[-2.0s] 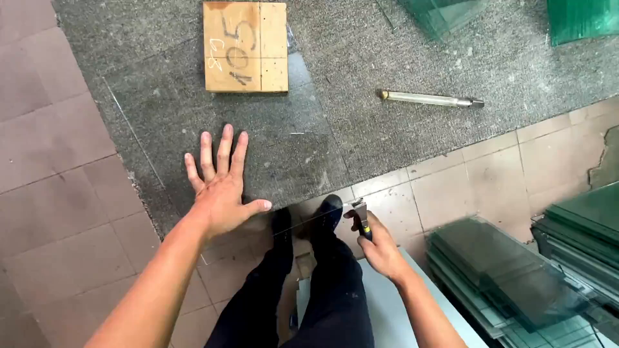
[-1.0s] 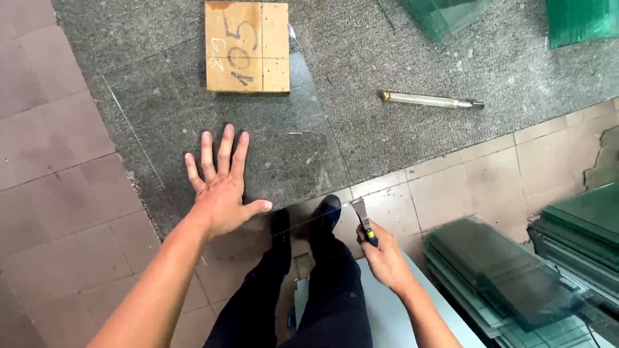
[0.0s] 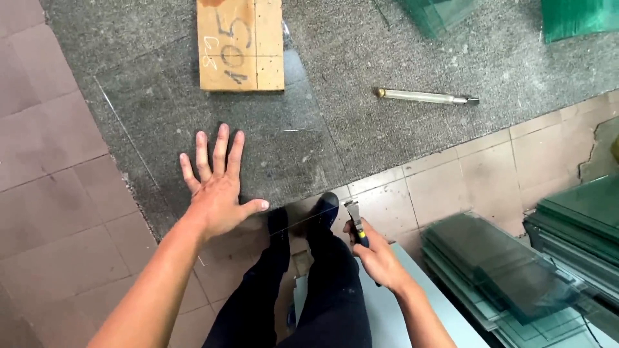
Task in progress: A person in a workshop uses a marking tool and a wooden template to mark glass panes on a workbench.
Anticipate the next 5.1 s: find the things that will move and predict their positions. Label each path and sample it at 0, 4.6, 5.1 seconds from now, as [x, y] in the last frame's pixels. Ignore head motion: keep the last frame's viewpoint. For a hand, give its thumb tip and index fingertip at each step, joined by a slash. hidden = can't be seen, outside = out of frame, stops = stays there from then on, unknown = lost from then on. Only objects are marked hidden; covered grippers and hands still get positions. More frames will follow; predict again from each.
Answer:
wooden template block marked 105: [241, 44] [232, 241] [189, 250]
pen-shaped glass cutter: [427, 97] [417, 51] [385, 65]
left hand: [266, 205]/[239, 133] [221, 248]/[235, 243] [182, 248]/[191, 242]
right hand: [358, 249]/[345, 236] [416, 66]/[405, 72] [376, 91]/[383, 88]

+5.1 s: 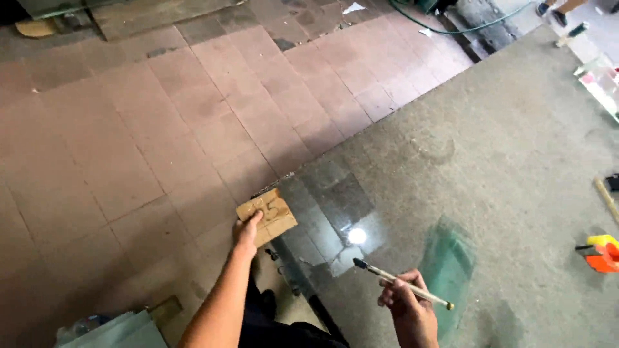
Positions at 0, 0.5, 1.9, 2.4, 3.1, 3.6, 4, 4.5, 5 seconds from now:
wooden template block marked 105: [267, 217] [266, 214] [268, 216] [280, 238] [316, 300] [287, 257] [265, 270] [281, 277] [246, 263]
pen-shaped glass cutter: [403, 283] [354, 209] [297, 198] [312, 224] [364, 309] [396, 297] [395, 305] [362, 292] [475, 323]
clear glass strip: hidden hidden hidden hidden hidden hidden hidden [343, 280] [438, 274]
left hand: [262, 211]/[260, 214] [259, 209]/[255, 212] [259, 208]/[238, 212] [272, 233]/[262, 234] [309, 295]/[291, 290] [284, 260]/[275, 257] [264, 271]/[260, 268] [277, 280]/[274, 274] [243, 264]/[241, 265]
right hand: [398, 281]/[399, 283] [332, 202]/[329, 208] [285, 194]/[288, 198] [302, 218]/[308, 222] [350, 296]/[353, 301] [387, 293]/[376, 298] [385, 306]/[374, 314] [342, 286]/[328, 286] [454, 311]/[447, 301]

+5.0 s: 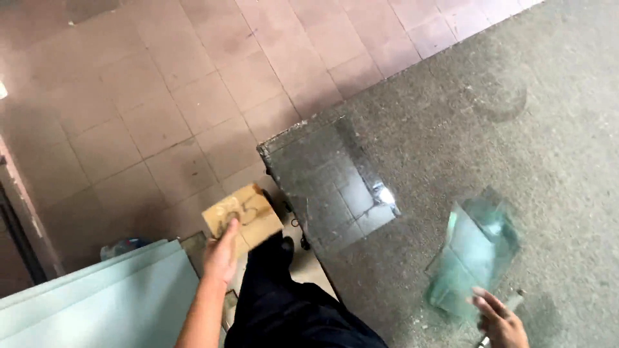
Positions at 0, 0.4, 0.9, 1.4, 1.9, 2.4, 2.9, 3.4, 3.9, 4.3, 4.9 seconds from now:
wooden template block marked 105: [242, 219] [241, 217] [267, 179] [278, 174] [276, 174] [274, 173] [297, 216] [323, 265] [285, 221] [273, 238] [310, 249]
pen-shaped glass cutter: [501, 318] [437, 244] [366, 162] [369, 151] [308, 141] [309, 153] [334, 210] [373, 274] [378, 211] [357, 235] [397, 270]
clear glass pane: [332, 186] [332, 186] [326, 190] [325, 189] [325, 189] [325, 189] [325, 189] [325, 189] [324, 191] [321, 201] [324, 198]
left hand: [237, 222]/[238, 221] [235, 215]/[235, 218] [259, 173]/[258, 180] [278, 167]/[271, 179] [274, 166]/[256, 167] [275, 159]/[252, 160] [295, 211]/[272, 207] [318, 265]/[308, 256] [288, 214]/[276, 212] [278, 236]/[265, 234] [307, 249]/[301, 238]
right hand: [477, 300]/[471, 288] [495, 271]/[499, 270] [349, 182]/[371, 163] [357, 150]/[351, 157] [293, 137]/[295, 141] [295, 146]/[297, 150] [321, 199]/[324, 204] [359, 262]/[359, 267] [378, 226]/[378, 204] [366, 247]/[365, 220] [374, 263]/[368, 255]

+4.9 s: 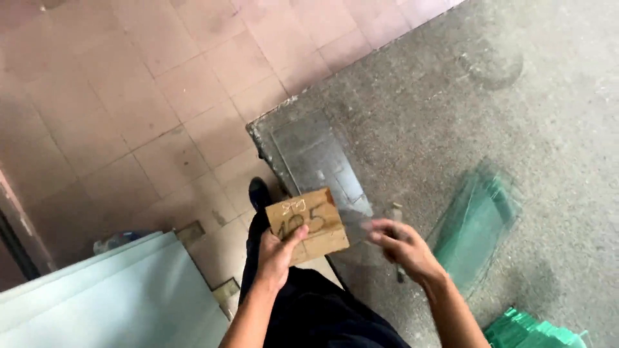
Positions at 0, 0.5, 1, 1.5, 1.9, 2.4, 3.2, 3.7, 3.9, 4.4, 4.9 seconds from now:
wooden template block marked 105: [308, 226] [235, 204] [256, 181] [273, 154] [267, 153] [264, 150] [266, 152] [267, 155] [275, 165] [306, 222] [321, 245]
pen-shaped glass cutter: [399, 243] [525, 280] [353, 157] [324, 158] [345, 135] [320, 119] [302, 123] [300, 137] [311, 154] [347, 216] [376, 250]
clear glass pane: [319, 176] [319, 176] [312, 168] [301, 174] [307, 178] stops
clear glass strip: [356, 220] [492, 229] [467, 214] hidden hidden hidden hidden hidden hidden hidden hidden
left hand: [305, 227]/[298, 216] [234, 205]/[230, 199] [253, 178]/[245, 181] [278, 144]/[266, 151] [272, 142]/[257, 149] [267, 142]/[241, 148] [265, 143]/[236, 148] [268, 145]/[237, 149] [272, 154]/[242, 160] [309, 212]/[274, 214] [316, 242]/[302, 237]
right hand: [374, 237]/[368, 230] [502, 265]/[502, 259] [338, 175]/[353, 155] [313, 178]/[327, 156] [335, 138]/[331, 143] [311, 105]/[299, 116] [283, 119]/[285, 122] [286, 129]/[290, 133] [298, 145]/[301, 149] [335, 204]/[337, 210] [363, 240]/[361, 244]

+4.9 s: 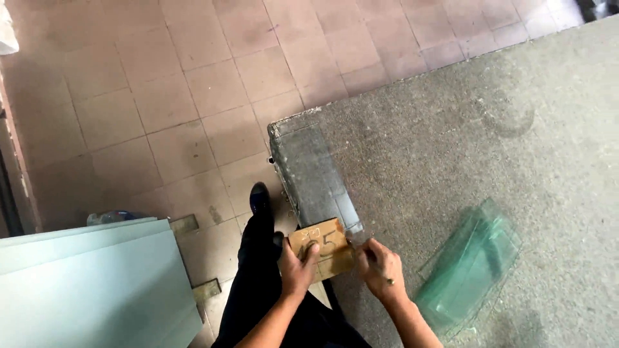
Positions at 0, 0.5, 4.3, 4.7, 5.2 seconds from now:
wooden template block marked 105: [321, 250] [303, 234] hidden [283, 205] [283, 201]
pen-shaped glass cutter: [374, 265] [362, 238] [391, 167] [381, 175] [357, 163]
clear glass pane: [320, 188] [320, 188] [339, 191] [334, 192] [333, 184]
left hand: [318, 246]/[303, 240] [305, 233]/[298, 223] unknown
right hand: [363, 253]/[360, 257] [357, 236]/[351, 221] [376, 189]/[396, 172] [363, 195]/[387, 181] [353, 151]/[340, 159]

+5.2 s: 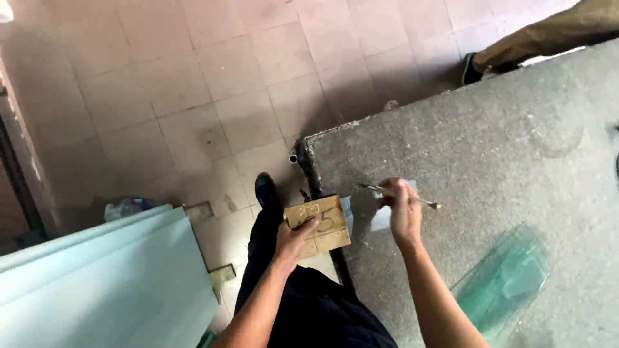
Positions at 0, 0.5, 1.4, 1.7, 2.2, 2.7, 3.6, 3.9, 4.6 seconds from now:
wooden template block marked 105: [317, 226] [318, 228] [320, 227] [305, 231] [309, 244] [327, 226] [328, 223] [327, 223] [325, 227]
pen-shaped glass cutter: [399, 195] [400, 209] [379, 279] [399, 251] [448, 268] [391, 207] [392, 215] [375, 217] [394, 241]
small square glass piece: hidden hidden hidden hidden [443, 222] [487, 190] stops
left hand: [327, 215]/[314, 215] [324, 216]/[314, 217] [320, 221]/[317, 220] [304, 226]/[300, 221] [308, 240]/[305, 234] [337, 216]/[325, 217] [333, 211]/[322, 214] [333, 210]/[324, 212] [322, 219]/[319, 214]
right hand: [397, 183]/[380, 188] [383, 198]/[376, 197] [367, 257]/[366, 266] [388, 253]/[373, 245] [444, 235]/[436, 236] [381, 222]/[396, 213] [383, 203]/[370, 206] [361, 205]/[360, 208] [386, 229]/[379, 220]

